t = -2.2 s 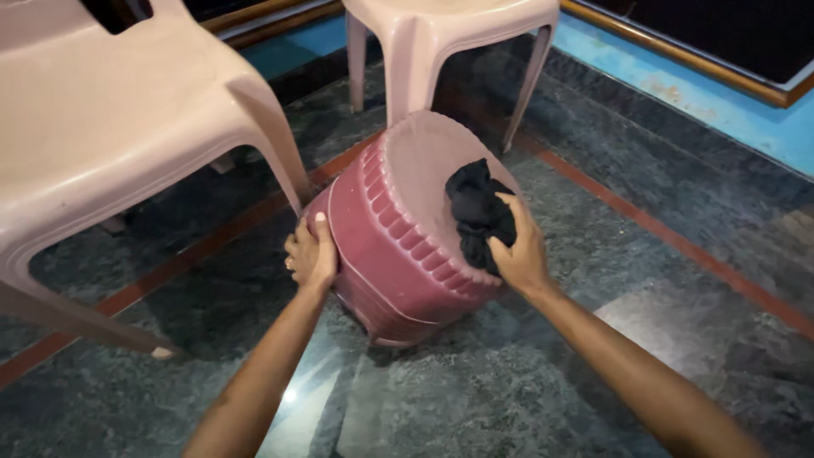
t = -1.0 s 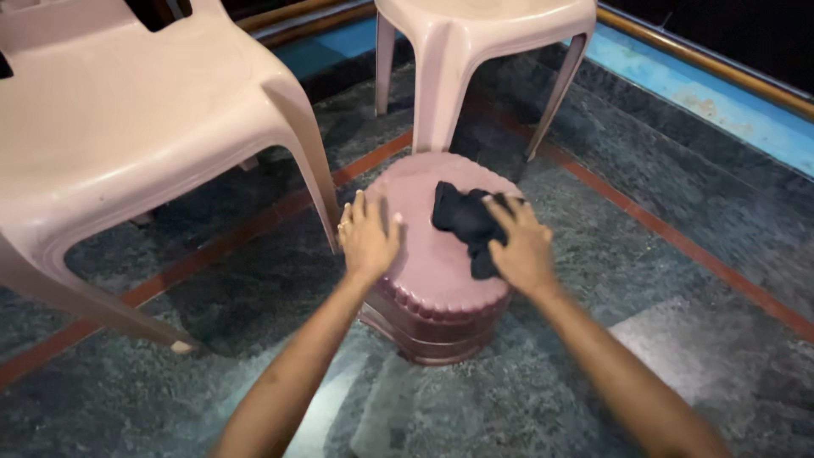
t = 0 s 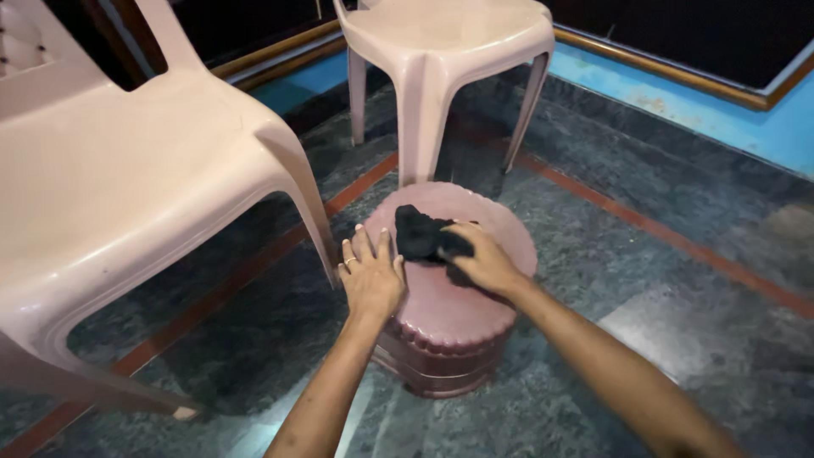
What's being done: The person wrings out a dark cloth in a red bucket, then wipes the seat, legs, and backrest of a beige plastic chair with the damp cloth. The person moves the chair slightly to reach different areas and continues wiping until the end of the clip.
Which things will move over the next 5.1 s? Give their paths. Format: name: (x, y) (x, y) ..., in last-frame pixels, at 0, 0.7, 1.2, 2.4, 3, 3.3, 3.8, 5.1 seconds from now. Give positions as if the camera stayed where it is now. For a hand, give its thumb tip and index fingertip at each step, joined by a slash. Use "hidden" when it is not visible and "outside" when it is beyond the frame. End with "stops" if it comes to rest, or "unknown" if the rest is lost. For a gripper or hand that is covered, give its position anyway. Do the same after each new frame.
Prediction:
dark cloth: (427, 237) (456, 210) (428, 178) (541, 67) (618, 2) (583, 38) (618, 22) (524, 59)
beige plastic chair: (445, 38) (445, 38) (445, 38) (469, 6) (553, 23) (578, 38) (568, 69) (579, 50)
left hand: (400, 260)/(383, 230) (450, 205)/(418, 173) (412, 167)/(412, 151) (460, 74)/(468, 32) (539, 98)/(556, 55) (578, 129)/(576, 77) (496, 71)/(492, 67) (511, 27)/(462, 13)
right hand: (441, 253)/(442, 229) (478, 155)/(448, 176) (423, 162)/(427, 99) (554, 61)/(551, 46) outside (619, 21)/(613, 5) (622, 9)/outside (485, 90)/(473, 64)

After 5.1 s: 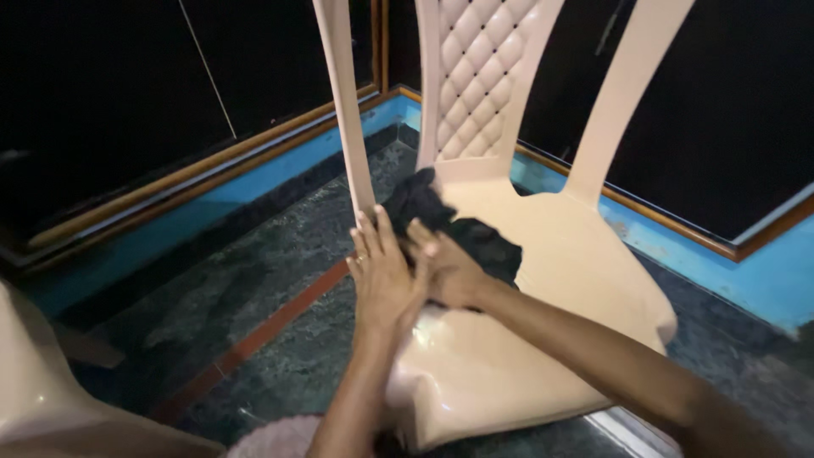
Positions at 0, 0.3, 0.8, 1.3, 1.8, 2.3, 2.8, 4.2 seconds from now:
dark cloth: (455, 242) (479, 337) (499, 264) (512, 209) (454, 249) (578, 261) (453, 247) (529, 323)
left hand: (430, 242)/(374, 208) (406, 233)/(361, 215) (417, 244)/(370, 221) (430, 251)/(376, 225) (404, 238)/(360, 219) (433, 274)/(372, 232) (430, 260)/(375, 224) (414, 283)/(396, 247)
right hand: (408, 275)/(398, 238) (460, 354)/(447, 321) (450, 306)/(440, 259) (465, 218)/(475, 182) (393, 296)/(393, 244) (558, 295)/(530, 257) (413, 296)/(398, 260) (534, 272)/(502, 268)

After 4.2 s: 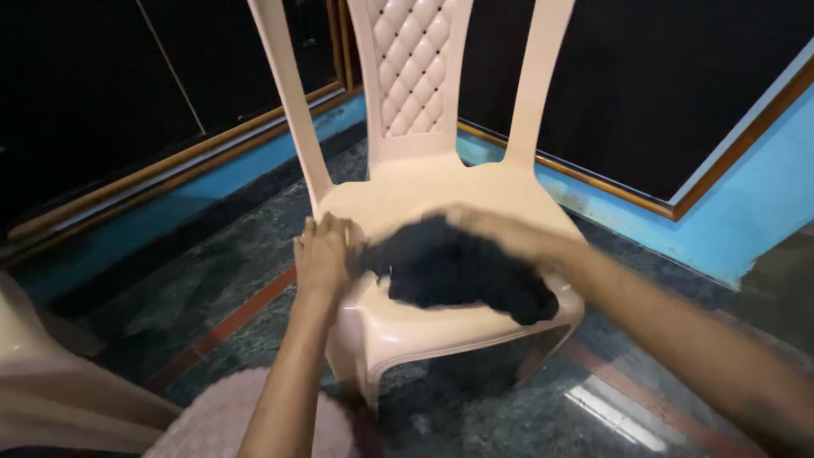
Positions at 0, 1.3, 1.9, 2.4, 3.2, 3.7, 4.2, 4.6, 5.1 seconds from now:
dark cloth: (455, 267) (380, 247) (375, 221) (437, 189) (426, 302) (524, 228) (419, 272) (484, 194) (390, 202)
left hand: (362, 247)/(345, 216) (341, 221)/(300, 201) (365, 232)/(314, 200) (372, 239)/(351, 219) (363, 239)/(343, 223) (372, 246)/(354, 231) (352, 236)/(340, 224) (356, 238)/(350, 232) (336, 224)/(321, 205)
right hand: (454, 220)/(433, 223) (361, 286)/(345, 253) (354, 252)/(340, 219) (415, 208)/(423, 176) (414, 345)/(388, 303) (505, 246)/(503, 216) (391, 298)/(375, 267) (463, 207)/(464, 177) (354, 219)/(358, 188)

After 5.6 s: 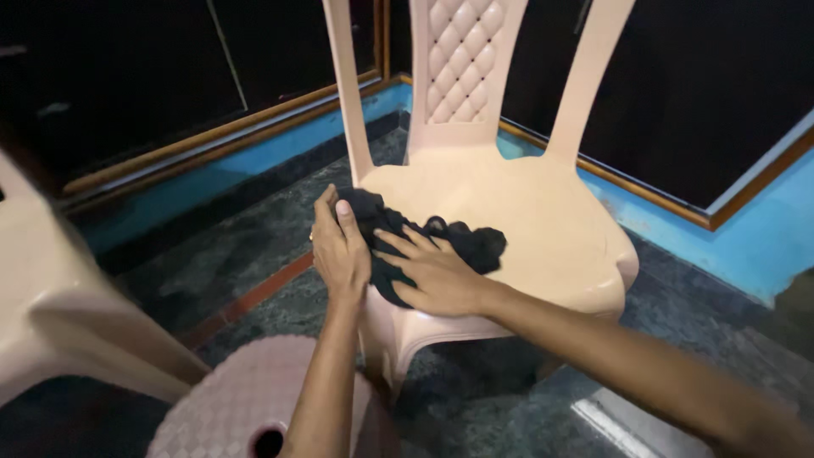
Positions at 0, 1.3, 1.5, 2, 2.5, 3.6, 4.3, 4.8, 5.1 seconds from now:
dark cloth: (415, 247) (440, 277) (500, 257) (485, 263) (502, 277) (497, 199) (424, 177) (415, 246) (459, 227)
beige plastic chair: (483, 232) (483, 232) (483, 232) (493, 219) (498, 225) (483, 220) (478, 213) (484, 219) (477, 224)
left hand: (342, 204)/(333, 189) (383, 249)/(362, 224) (396, 254)/(396, 239) (392, 254)/(385, 236) (381, 259)/(381, 240) (381, 259)/(381, 238) (383, 257)/(384, 241) (363, 255)/(349, 230) (366, 261)/(355, 235)
right hand: (397, 290)/(377, 256) (453, 322)/(420, 285) (524, 286)/(504, 248) (441, 287)/(440, 248) (500, 299)/(499, 258) (488, 216)/(479, 192) (381, 188)/(381, 158) (409, 275)/(386, 242) (463, 182)/(468, 151)

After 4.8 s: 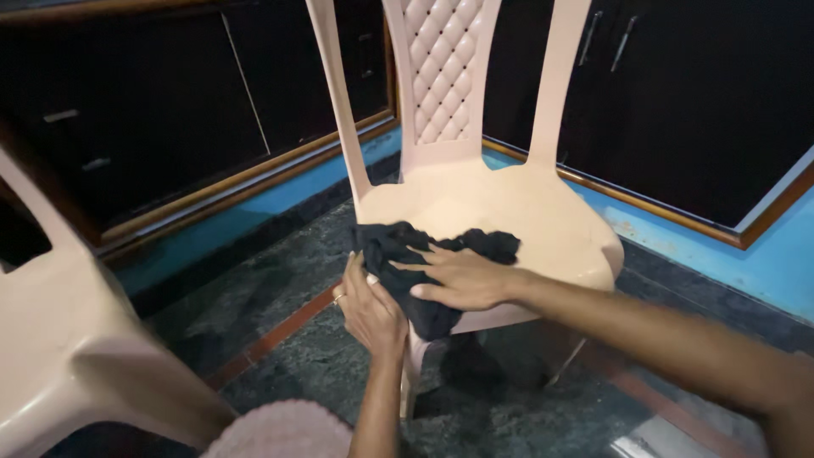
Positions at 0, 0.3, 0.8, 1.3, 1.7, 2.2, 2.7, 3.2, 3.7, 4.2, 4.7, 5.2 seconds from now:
dark cloth: (422, 267) (467, 248) (428, 263) (446, 188) (419, 220) (473, 281) (504, 231) (424, 233) (544, 221) (469, 307) (570, 264) (583, 240)
beige plastic chair: (481, 235) (475, 241) (485, 240) (478, 242) (481, 240) (483, 243) (478, 246) (483, 241) (475, 243) (482, 248) (487, 234) (501, 217)
left hand: (373, 277)/(360, 254) (376, 283)/(365, 258) (373, 286)/(360, 263) (375, 291)/(358, 263) (373, 290)/(358, 264) (373, 293)/(348, 263) (371, 290)/(359, 267) (367, 293)/(358, 269) (368, 292)/(356, 270) (372, 295)/(348, 272) (432, 340)/(435, 358) (500, 326)/(500, 335)
right hand: (417, 295)/(395, 265) (467, 205)/(471, 177) (420, 294)/(403, 263) (430, 200)/(432, 174) (397, 232)/(397, 211) (478, 299)/(464, 275) (476, 251)/(462, 226) (425, 247)/(407, 225) (516, 234)/(519, 209) (439, 340)/(441, 303) (582, 273)/(586, 255) (584, 250)/(595, 241)

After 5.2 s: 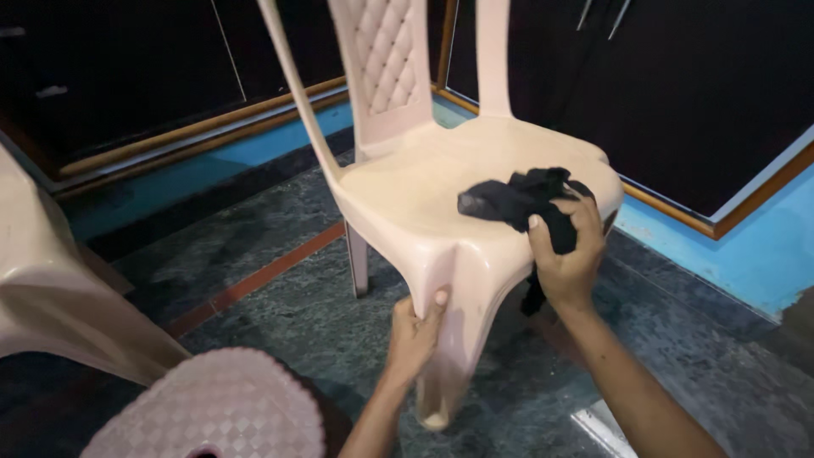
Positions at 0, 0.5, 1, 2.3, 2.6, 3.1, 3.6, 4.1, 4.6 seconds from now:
dark cloth: (534, 210) (485, 165) (468, 297) (484, 220) (470, 313) (485, 185) (467, 380) (474, 200) (445, 306)
beige plastic chair: (460, 181) (450, 149) (440, 145) (460, 133) (462, 134) (462, 116) (463, 118) (448, 113) (457, 124)
left hand: (445, 291)/(449, 301) (410, 221)/(430, 232) (387, 199)/(419, 210) (451, 159)/(450, 189) (449, 154)/(448, 194) (440, 128)/(446, 151) (444, 122)/(444, 139) (436, 131)/(441, 159) (422, 141)/(423, 183)
right hand: (534, 220)/(547, 212) (456, 215)/(460, 175) (452, 333)/(444, 316) (467, 258)/(463, 215) (446, 342)/(447, 308) (464, 220)/(454, 176) (468, 409)/(451, 386) (461, 227)/(458, 197) (437, 330)/(426, 306)

